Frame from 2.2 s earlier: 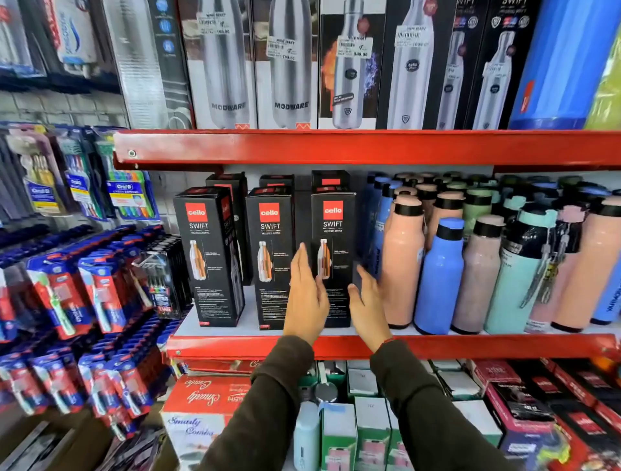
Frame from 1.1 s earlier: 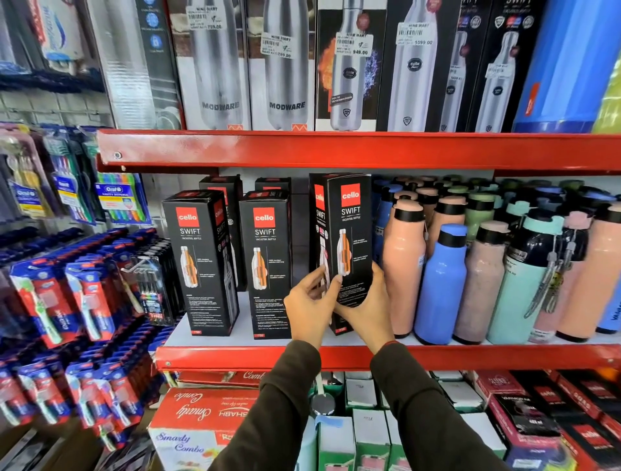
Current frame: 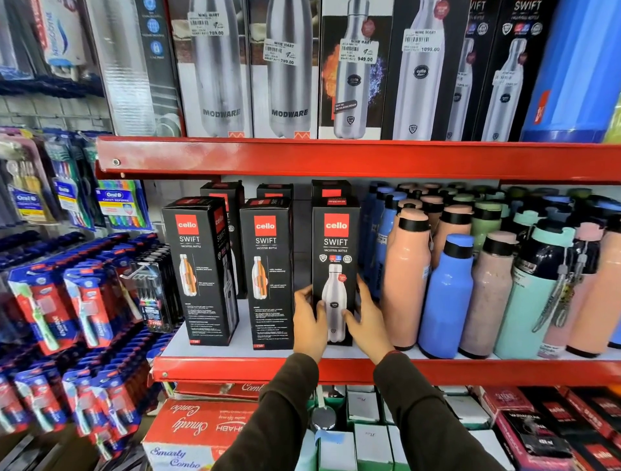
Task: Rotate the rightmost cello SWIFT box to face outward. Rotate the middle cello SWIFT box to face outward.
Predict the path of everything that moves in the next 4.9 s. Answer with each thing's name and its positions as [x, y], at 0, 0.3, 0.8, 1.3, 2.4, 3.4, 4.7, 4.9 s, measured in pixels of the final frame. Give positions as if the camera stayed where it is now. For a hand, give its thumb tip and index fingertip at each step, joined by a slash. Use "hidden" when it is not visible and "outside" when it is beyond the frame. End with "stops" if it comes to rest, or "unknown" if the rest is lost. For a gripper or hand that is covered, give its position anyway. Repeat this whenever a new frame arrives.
left hand: [319, 303]/[314, 289] [320, 302]/[315, 290] [322, 305]/[313, 289] [271, 303]/[257, 281] [253, 293]/[251, 285] [247, 306]/[241, 292] [229, 310]/[223, 292] [190, 306]/[180, 285]
right hand: [343, 314]/[353, 274] [345, 314]/[354, 274] [347, 313]/[358, 289] [313, 307]/[313, 288] [248, 311]/[290, 272] [273, 313]/[286, 279] [270, 315]/[267, 299] [239, 317]/[236, 297]

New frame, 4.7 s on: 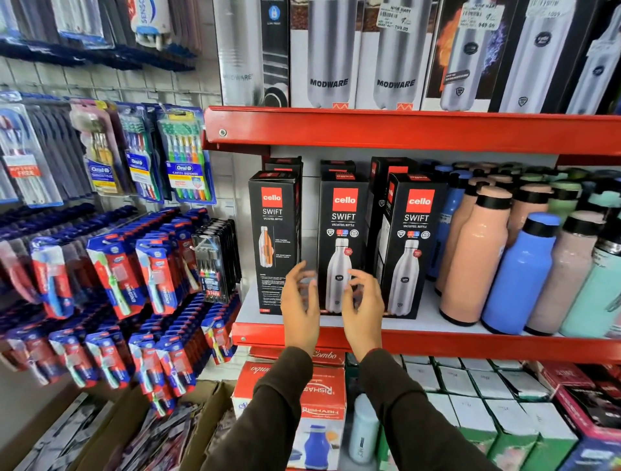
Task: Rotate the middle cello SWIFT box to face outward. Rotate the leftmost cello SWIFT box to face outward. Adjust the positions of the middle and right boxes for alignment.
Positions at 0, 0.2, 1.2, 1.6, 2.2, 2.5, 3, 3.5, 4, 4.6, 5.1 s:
left hand: [313, 281]/[306, 263] [275, 276]/[265, 256] [265, 265]/[258, 255] [250, 265]/[252, 251] [255, 272]/[252, 264] [259, 273]/[254, 265] [253, 274]/[256, 262] [250, 288]/[249, 273] [251, 290]/[243, 272] [322, 273]/[311, 258] [325, 275]/[314, 266]
right hand: [349, 288]/[348, 271] [320, 288]/[317, 269] [255, 286]/[290, 253] [256, 294]/[290, 253] [282, 284]/[294, 248] [286, 286]/[295, 248] [287, 277]/[294, 257] [287, 288]/[293, 267] [311, 287]/[314, 270] [354, 274]/[361, 258] [357, 280]/[362, 266]

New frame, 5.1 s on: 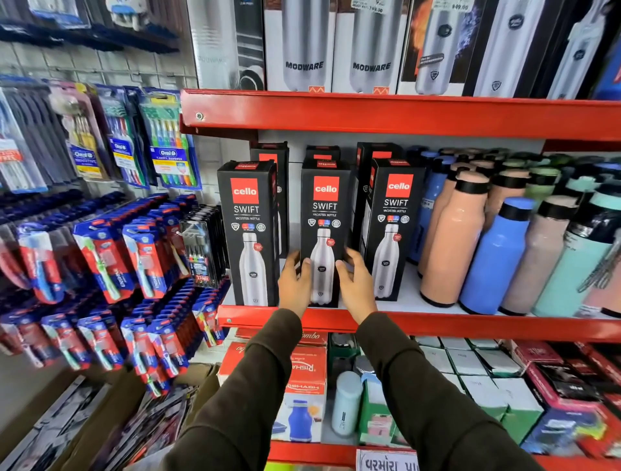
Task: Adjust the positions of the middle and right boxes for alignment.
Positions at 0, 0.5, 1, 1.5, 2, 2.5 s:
left hand: [307, 259]/[298, 250] [306, 269]/[295, 258] [348, 275]/[337, 251] [374, 261]/[361, 247] [371, 270]/[361, 252] [376, 282]/[365, 262]
right hand: [338, 263]/[344, 250] [340, 271]/[343, 256] [389, 267]/[386, 254] [401, 261]/[406, 247] [405, 266]/[406, 252] [411, 277]/[410, 261]

